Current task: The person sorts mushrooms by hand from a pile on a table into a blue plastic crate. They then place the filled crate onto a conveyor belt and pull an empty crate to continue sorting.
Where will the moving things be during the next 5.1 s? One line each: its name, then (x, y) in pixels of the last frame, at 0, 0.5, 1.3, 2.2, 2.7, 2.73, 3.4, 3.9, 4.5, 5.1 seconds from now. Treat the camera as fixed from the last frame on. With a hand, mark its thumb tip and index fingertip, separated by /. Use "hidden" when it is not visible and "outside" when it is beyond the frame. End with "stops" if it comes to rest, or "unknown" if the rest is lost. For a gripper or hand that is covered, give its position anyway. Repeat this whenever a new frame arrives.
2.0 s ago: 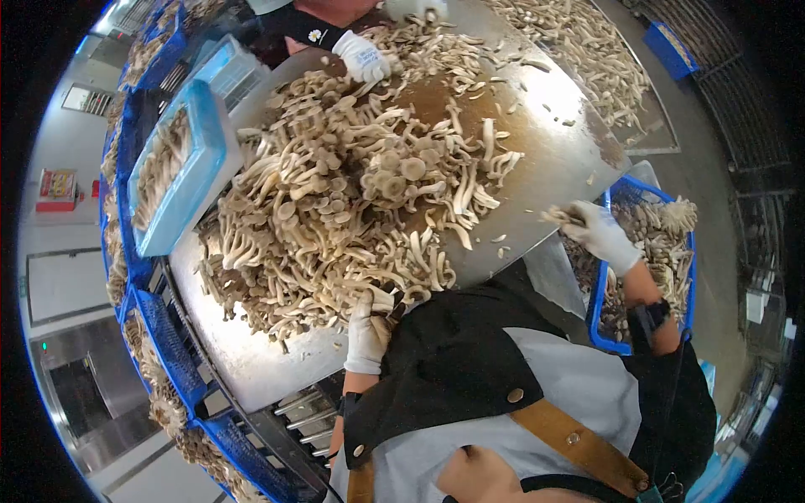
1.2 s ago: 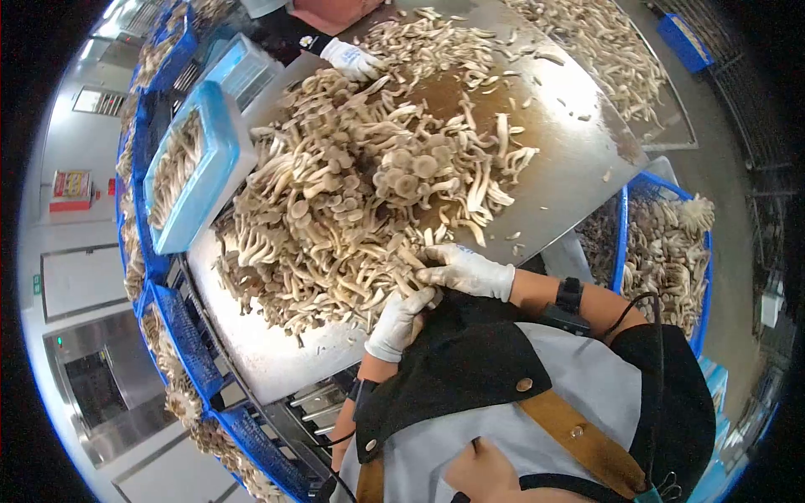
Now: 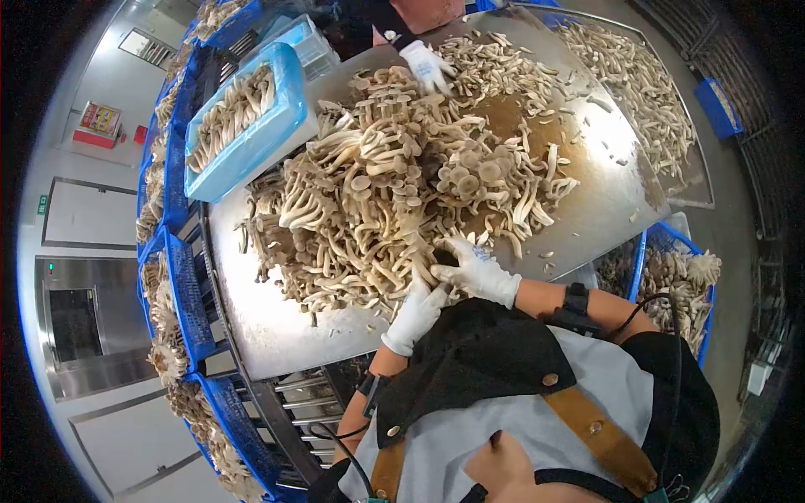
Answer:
small bunch of long mushrooms: (423, 267) (336, 290) (289, 285) (181, 126) (198, 132) (198, 133) hidden hidden hidden hidden
handful of mushroom trimmings: hidden hidden hidden hidden hidden hidden hidden hidden (477, 205) (621, 277)
left hand: (446, 286)/(428, 253) (357, 308)/(348, 281) (276, 300)/(281, 284) (235, 279)/(227, 278) (240, 283)/(231, 281) (242, 283)/(232, 281) (235, 272)/(228, 269) (324, 188)/(315, 168) (378, 172)/(377, 157) (359, 122)/(347, 119)
right hand: (434, 271)/(434, 248) (380, 265)/(386, 227) (292, 268)/(297, 249) (191, 125)/(187, 135) (197, 130)/(196, 128) (197, 130)/(195, 128) (394, 207)/(414, 193) (389, 268)/(384, 252) (481, 222)/(468, 207) (610, 271)/(611, 277)

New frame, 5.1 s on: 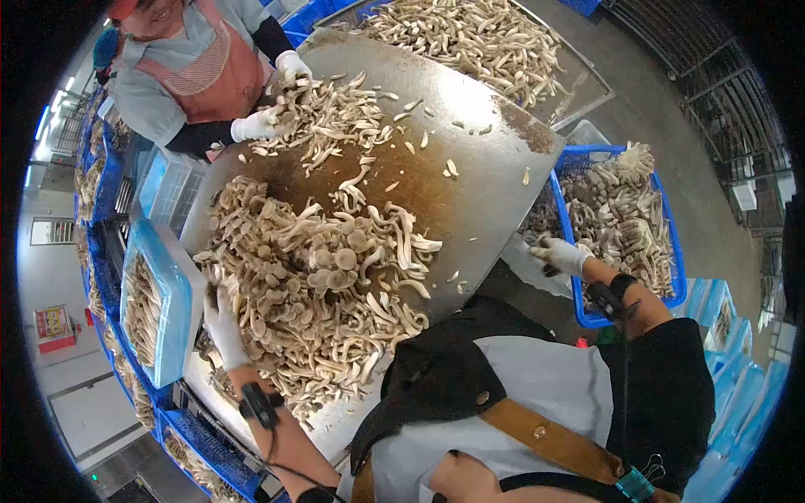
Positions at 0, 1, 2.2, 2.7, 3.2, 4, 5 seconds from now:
bundle of pale-stemmed mushrooms: hidden hidden (368, 296) (363, 293) (342, 302) (287, 308) (283, 326)
left hand: (220, 290)/(214, 284) (365, 275)/(343, 249) (346, 293)/(362, 281) (343, 304)/(345, 289) (327, 325)/(320, 292) (263, 342)/(271, 300) (277, 341)/(281, 306)
right hand: (527, 252)/(533, 253) (394, 276)/(380, 244) (401, 315)/(381, 297) (383, 314)/(379, 263) (381, 286)/(367, 251) (334, 308)/(316, 288) (326, 334)/(304, 304)

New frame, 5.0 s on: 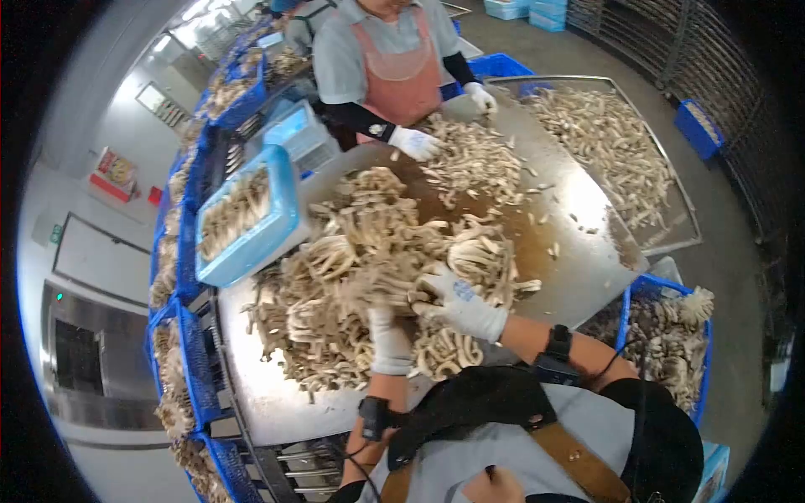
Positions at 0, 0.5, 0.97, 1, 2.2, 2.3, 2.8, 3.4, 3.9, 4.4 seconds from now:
bundle of pale-stemmed mushrooms: (387, 287) (387, 293) (382, 294) (381, 296) (359, 299) (363, 301) (375, 309) (380, 337) (346, 358) (419, 411)
left hand: (378, 293)/(391, 273) (362, 303)/(386, 287) (351, 299)/(379, 272) (351, 301)/(379, 273) (352, 303)/(371, 281) (347, 303)/(367, 284) (370, 319)/(384, 295) (398, 349)/(383, 325) (350, 364)/(357, 362) (394, 372)/(427, 357)
right hand: (420, 311)/(415, 280) (415, 307)/(408, 281) (421, 315)/(410, 305) (423, 315)/(410, 305) (392, 326)/(380, 318) (402, 330)/(389, 320) (393, 330)/(390, 298) (400, 378)/(390, 308) (363, 398)/(361, 354) (420, 454)/(462, 419)

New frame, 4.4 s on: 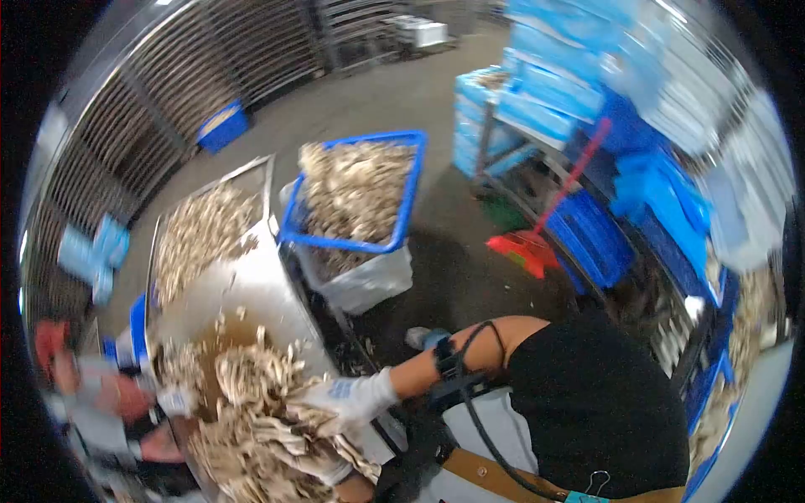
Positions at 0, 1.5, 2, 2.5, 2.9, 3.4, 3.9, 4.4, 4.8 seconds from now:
bundle of pale-stemmed mushrooms: (302, 434) outside hidden outside outside outside outside outside outside
left hand: (273, 451)/(263, 425) outside unknown
right hand: (333, 434)/(297, 399) (491, 27)/outside outside outside outside outside outside outside outside

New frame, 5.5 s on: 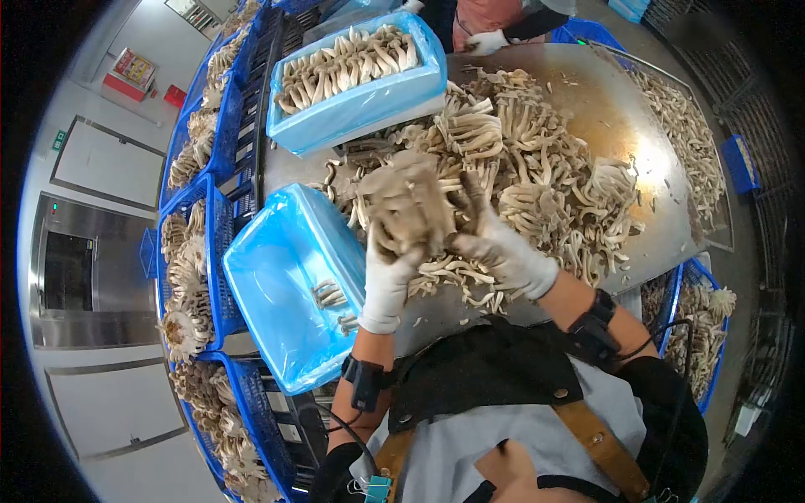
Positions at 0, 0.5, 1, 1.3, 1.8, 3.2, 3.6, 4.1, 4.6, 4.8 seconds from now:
large long-stemmed mushroom cluster: (406, 201) (415, 178) (405, 181) (415, 184) (421, 173) (340, 213) (335, 212) (314, 213) stops
left hand: (423, 249)/(396, 203) (405, 249)/(398, 210) (395, 252)/(388, 223) (399, 258)/(380, 223) (418, 253)/(406, 226) (334, 251)/(356, 205) (321, 233)/(340, 205) (315, 252)/(327, 200) (304, 242)/(327, 201) (303, 231)/(332, 202)
right hand: (452, 238)/(461, 177) (425, 212)/(431, 172) (400, 221)/(418, 181) (438, 199)/(417, 177) (423, 216)/(447, 164) (380, 255)/(362, 204) (377, 271)/(365, 253) (352, 264)/(334, 213) (356, 273)/(343, 240) (365, 292)/(354, 265)

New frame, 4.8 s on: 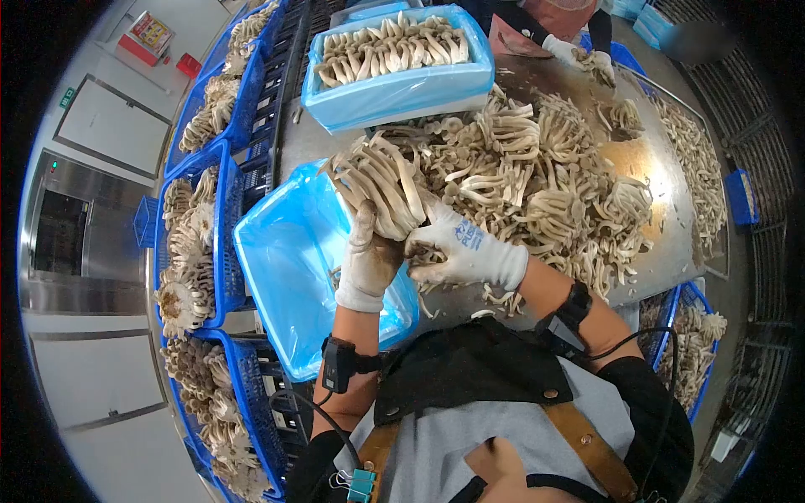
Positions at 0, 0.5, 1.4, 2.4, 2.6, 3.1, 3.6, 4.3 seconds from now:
large long-stemmed mushroom cluster: (377, 189) (371, 198) (274, 230) (344, 298) (356, 293) stops
round brown-capped mushroom cluster: (628, 201) (628, 201) (628, 201) (628, 201) (628, 201) (628, 201) (633, 200) (673, 186)
left hand: (361, 203)/(386, 179) (377, 248)/(380, 196) (315, 269)/(314, 249) (333, 288)/(332, 264) (355, 270)/(361, 254) (345, 249)/(345, 235) (510, 255)/(503, 229) (558, 251)/(549, 227)
right hand: (417, 275)/(406, 247) (426, 219)/(416, 187) (287, 249)/(277, 220) (362, 298)/(349, 277) (374, 301)/(372, 277) (543, 257)/(544, 234) (604, 195)/(605, 188) (687, 189)/(684, 176)

